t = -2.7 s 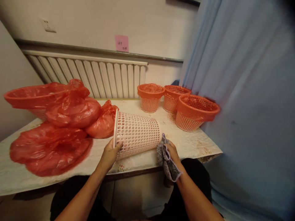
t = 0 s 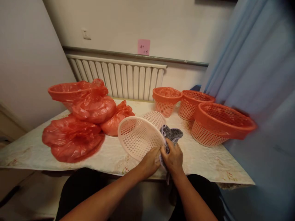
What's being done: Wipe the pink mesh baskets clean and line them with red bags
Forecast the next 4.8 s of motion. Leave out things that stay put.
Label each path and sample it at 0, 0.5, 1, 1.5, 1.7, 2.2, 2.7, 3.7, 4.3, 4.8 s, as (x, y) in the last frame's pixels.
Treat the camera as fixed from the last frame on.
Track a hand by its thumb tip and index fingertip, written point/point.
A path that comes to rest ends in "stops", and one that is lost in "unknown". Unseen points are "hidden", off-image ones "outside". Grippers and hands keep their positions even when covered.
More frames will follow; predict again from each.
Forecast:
unlined pink mesh basket: (143, 135) (152, 137) (149, 140) (150, 141) (148, 141) (147, 140) (147, 141) (142, 142) (148, 141) (144, 142)
grey cleaning cloth: (170, 140) (183, 143) (160, 131) (143, 134) (147, 130) (169, 125) (175, 150) (154, 127) (166, 165) (163, 125)
left hand: (163, 159)/(165, 150) (131, 132)/(131, 134) (138, 143)/(139, 145) (140, 146)/(143, 145) (140, 146)/(142, 149) (140, 146)/(140, 151) (135, 151)/(135, 156) (139, 134)/(149, 127) (133, 138)/(140, 129) (137, 135)/(143, 127)
right hand: (164, 145)/(165, 138) (178, 140)/(181, 134) (154, 143)/(153, 134) (148, 139)/(142, 136) (151, 137)/(148, 131) (169, 129)/(169, 123) (178, 142)/(180, 140) (154, 131)/(152, 124) (172, 152)/(174, 150) (162, 130)/(160, 123)

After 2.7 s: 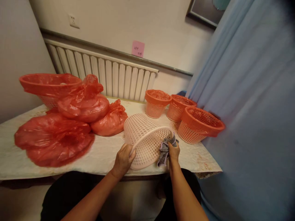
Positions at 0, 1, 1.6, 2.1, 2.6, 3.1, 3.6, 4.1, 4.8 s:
unlined pink mesh basket: (145, 140) (141, 141) (143, 140) (142, 140) (142, 140) (138, 140) stops
grey cleaning cloth: (166, 148) (152, 126) (159, 162) (160, 125) (164, 132) (160, 155) (154, 124) (166, 139) (158, 126)
left hand: (133, 149)/(133, 154) (138, 133)/(148, 126) (131, 137)/(138, 128) (136, 134)/(141, 126) (136, 135)/(145, 128) (120, 140)/(124, 131) (135, 132)/(145, 125) (131, 134)/(139, 127) (126, 134)/(130, 127)
right hand: (169, 141)/(171, 139) (152, 130)/(150, 124) (165, 149)/(165, 148) (158, 129)/(157, 123) (163, 133)/(164, 126) (163, 145)/(165, 141) (153, 129)/(153, 123) (166, 137)/(169, 132) (158, 130)/(157, 123)

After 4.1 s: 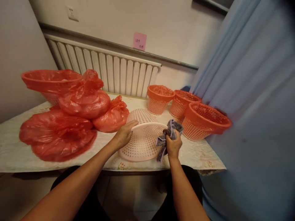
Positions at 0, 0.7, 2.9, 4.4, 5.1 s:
unlined pink mesh basket: (142, 136) (140, 135) (147, 131) (155, 137) (142, 129)
grey cleaning cloth: (168, 136) (160, 123) hidden (150, 154) (142, 147)
left hand: (132, 131)/(140, 124) (127, 131)/(131, 123) (127, 148)/(126, 152) (133, 154)/(130, 157) (127, 150)/(125, 151)
right hand: (169, 135)/(172, 129) (160, 127)/(159, 120) unknown

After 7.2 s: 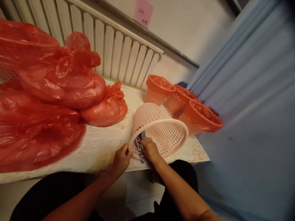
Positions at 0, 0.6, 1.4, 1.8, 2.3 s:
unlined pink mesh basket: (156, 131) (150, 127) (153, 126) (154, 130) (154, 129)
grey cleaning cloth: (141, 147) (142, 160) (144, 159) (145, 147) (139, 149)
left hand: (133, 151)/(132, 153) (133, 158)/(133, 156) (136, 155)/(137, 155) (131, 148)/(130, 149) (134, 153)/(134, 151)
right hand: (144, 147)/(139, 142) (138, 140)/(137, 136) (142, 142)/(138, 135) (148, 149)/(143, 143) (140, 147)/(135, 138)

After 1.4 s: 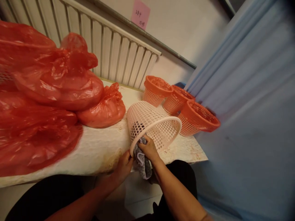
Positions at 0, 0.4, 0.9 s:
grey cleaning cloth: (142, 160) (143, 148) (138, 150)
left hand: (134, 157)/(136, 156) (130, 150)/(129, 150) (132, 155)/(133, 152)
right hand: (140, 143)/(136, 136) (147, 150)/(142, 144) (138, 148)/(133, 139)

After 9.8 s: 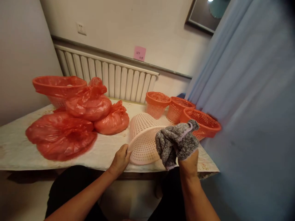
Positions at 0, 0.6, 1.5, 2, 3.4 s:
unlined pink mesh basket: (146, 139) (143, 137) (140, 136) (142, 137) (142, 141)
grey cleaning cloth: (176, 142) (143, 137) (149, 135) (167, 132) (168, 151)
left hand: (130, 150)/(130, 152) (134, 149)/(136, 148) (133, 150)/(135, 151) (131, 153)/(130, 156) (124, 142)/(130, 134)
right hand: (171, 142)/(171, 135) (146, 140)/(143, 136) (151, 132)/(148, 131) (165, 131)/(165, 128) (166, 147)/(166, 144)

